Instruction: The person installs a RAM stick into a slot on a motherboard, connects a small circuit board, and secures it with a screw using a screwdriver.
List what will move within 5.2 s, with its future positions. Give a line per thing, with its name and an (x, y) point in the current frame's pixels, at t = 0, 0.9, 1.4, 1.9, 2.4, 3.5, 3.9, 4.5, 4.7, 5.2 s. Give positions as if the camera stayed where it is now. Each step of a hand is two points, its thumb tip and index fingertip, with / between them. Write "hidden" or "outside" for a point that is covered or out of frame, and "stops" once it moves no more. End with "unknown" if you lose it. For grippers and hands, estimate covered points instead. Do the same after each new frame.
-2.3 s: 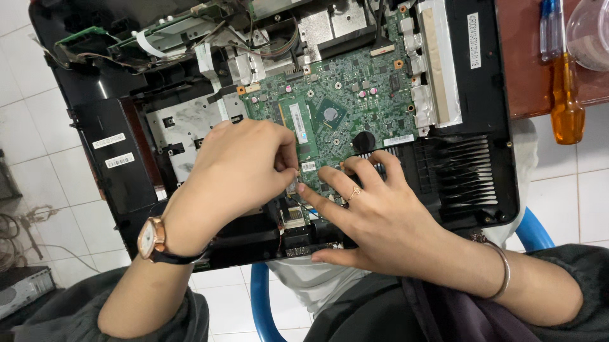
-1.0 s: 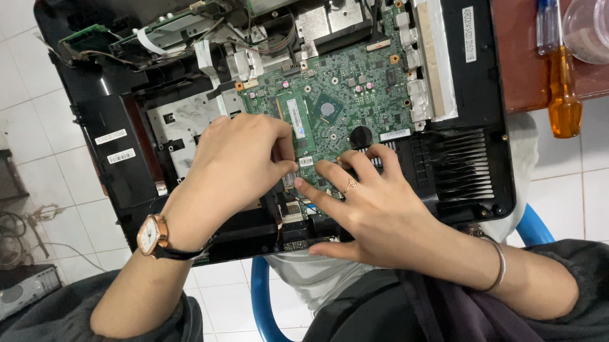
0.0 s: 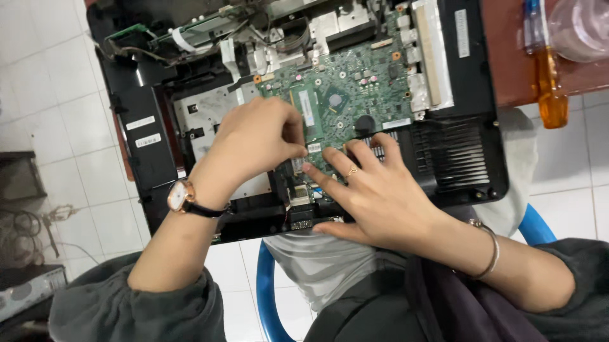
orange-handled screwdriver: (549, 71) (549, 71) (549, 71) (549, 71) (549, 71) (549, 71) (549, 71) outside outside outside
left hand: (298, 150)/(295, 153) (297, 150)/(294, 153) (300, 153)/(297, 154) (291, 144)/(299, 143) (297, 146)/(292, 150) (277, 200)/(262, 177) (278, 199)/(267, 180) (272, 201)/(265, 186) (270, 202)/(265, 186) (268, 198)/(263, 180)
right hand: (315, 229)/(309, 164) (313, 225)/(310, 163) (315, 227)/(310, 164) (336, 223)/(330, 166) (346, 216)/(343, 167) (582, 130)/outside (557, 94)/(581, 75) outside outside outside

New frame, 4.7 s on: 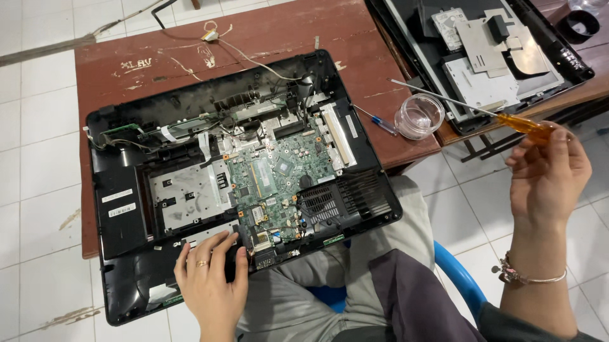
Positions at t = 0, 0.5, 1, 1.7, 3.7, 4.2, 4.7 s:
orange-handled screwdriver: (502, 118) (517, 123) (510, 108) (523, 95) hidden hidden (477, 188)
left hand: (240, 247)/(236, 235) (239, 244)/(234, 231) (234, 244)/(229, 231) (236, 245)/(231, 233) (338, 250)/(336, 240) (338, 254)/(340, 247) (328, 249)/(330, 241)
right hand: (559, 130)/(544, 130) (569, 132)/(579, 127) (562, 96)/(567, 95) (592, 74)/(593, 73) unknown

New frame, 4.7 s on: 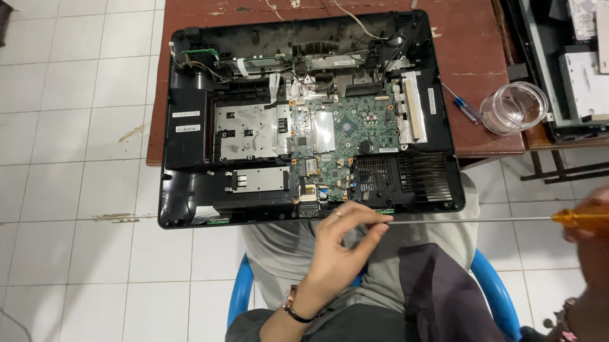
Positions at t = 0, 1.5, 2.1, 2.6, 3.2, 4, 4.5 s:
orange-handled screwdriver: (561, 219) (582, 196) (479, 170) (443, 150) (438, 137) (417, 123) (409, 118)
left hand: (384, 225)/(390, 219) (315, 161)/(311, 159) (326, 178)/(327, 176) (331, 177)/(323, 180) (328, 174)/(329, 164) (330, 169)/(328, 164) (330, 169)/(329, 163)
right hand: (593, 206)/(581, 195) outside (556, 165)/(523, 155) (503, 138)/(476, 137) (497, 116)/(475, 122) (471, 104)/(459, 105) (460, 97)/(452, 99)

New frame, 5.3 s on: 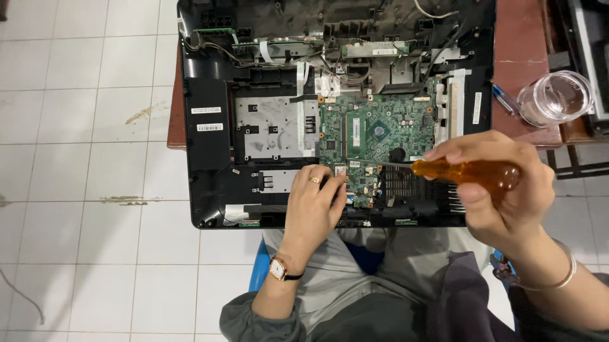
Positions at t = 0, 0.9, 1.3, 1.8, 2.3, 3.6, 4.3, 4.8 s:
orange-handled screwdriver: (422, 168) (476, 163) (465, 165) (466, 167) (463, 165) (458, 182) stops
right hand: (470, 186)/(471, 155) (522, 164)/(522, 155) (510, 169)/(511, 160) (510, 168)/(509, 161) (507, 168)/(508, 160) (509, 197)/(522, 181) (517, 191)/(531, 176) (512, 191)/(528, 177)

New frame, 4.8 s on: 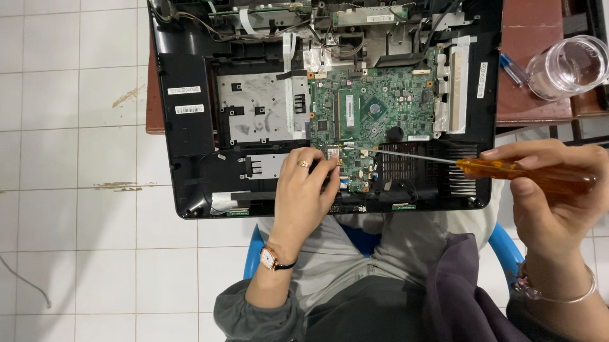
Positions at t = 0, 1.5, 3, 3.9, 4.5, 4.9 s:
orange-handled screwdriver: (465, 164) (456, 166) (448, 167) (452, 168) (461, 162) (453, 159)
left hand: (337, 167)/(335, 160) (337, 166)/(335, 160) (338, 166)/(336, 161) (339, 164)/(339, 146) stops
right hand: (520, 177)/(539, 160) (510, 181)/(531, 165) (494, 185)/(519, 167) (500, 185)/(525, 167) (515, 176)/(529, 163) (503, 174)/(530, 159)

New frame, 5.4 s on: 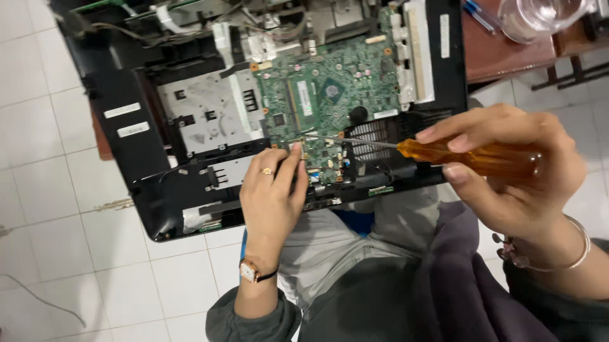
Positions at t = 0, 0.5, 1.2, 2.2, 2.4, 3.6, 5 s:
orange-handled screwdriver: (407, 147) (435, 141) (379, 158) (378, 162) (379, 161) (375, 175) (422, 184)
right hand: (456, 163)/(485, 142) (465, 172)/(535, 123) (409, 177)/(430, 150) (411, 184)/(430, 157) (413, 183)/(433, 156) (408, 217)/(419, 189) (455, 203)/(475, 205)

